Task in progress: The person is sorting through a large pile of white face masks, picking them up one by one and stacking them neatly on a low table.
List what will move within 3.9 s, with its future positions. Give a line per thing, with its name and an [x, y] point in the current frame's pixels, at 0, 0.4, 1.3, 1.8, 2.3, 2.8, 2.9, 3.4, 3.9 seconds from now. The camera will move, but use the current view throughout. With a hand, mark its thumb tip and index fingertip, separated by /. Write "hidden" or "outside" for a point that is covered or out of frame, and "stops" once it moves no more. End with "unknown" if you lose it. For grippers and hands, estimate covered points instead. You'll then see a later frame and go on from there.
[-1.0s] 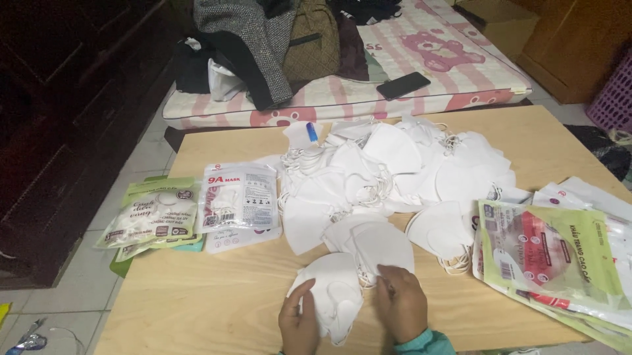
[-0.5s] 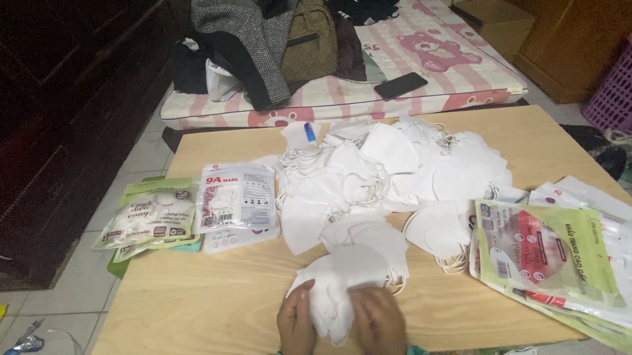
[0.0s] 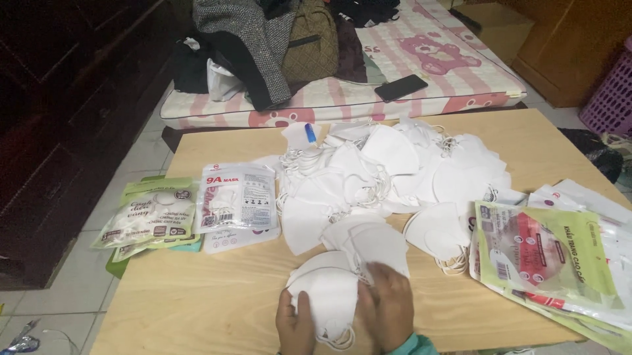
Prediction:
white face mask: [381, 248] [381, 251] [326, 294] hidden hidden hidden hidden hidden hidden
white face mask: hidden hidden [379, 247] [346, 270] [325, 285] [327, 288] [326, 291] hidden hidden
white face mask: hidden hidden hidden [381, 248] [381, 248] [371, 253] [357, 264] [329, 290] [329, 290]
left hand: [304, 298]/[301, 286] [306, 299]/[288, 275] [305, 300]/[290, 277] [304, 299]/[313, 287] [298, 297]/[295, 282] [307, 298]/[310, 285] [307, 297]/[310, 286] [304, 296]/[306, 285] [306, 298]/[300, 280]
right hand: [360, 288]/[367, 268] [383, 280]/[384, 272] [370, 277]/[374, 261] [357, 301]/[353, 289] [358, 286]/[361, 267] [372, 280]/[373, 269] [362, 293]/[362, 282] [352, 300]/[353, 288] [382, 279]/[379, 263]

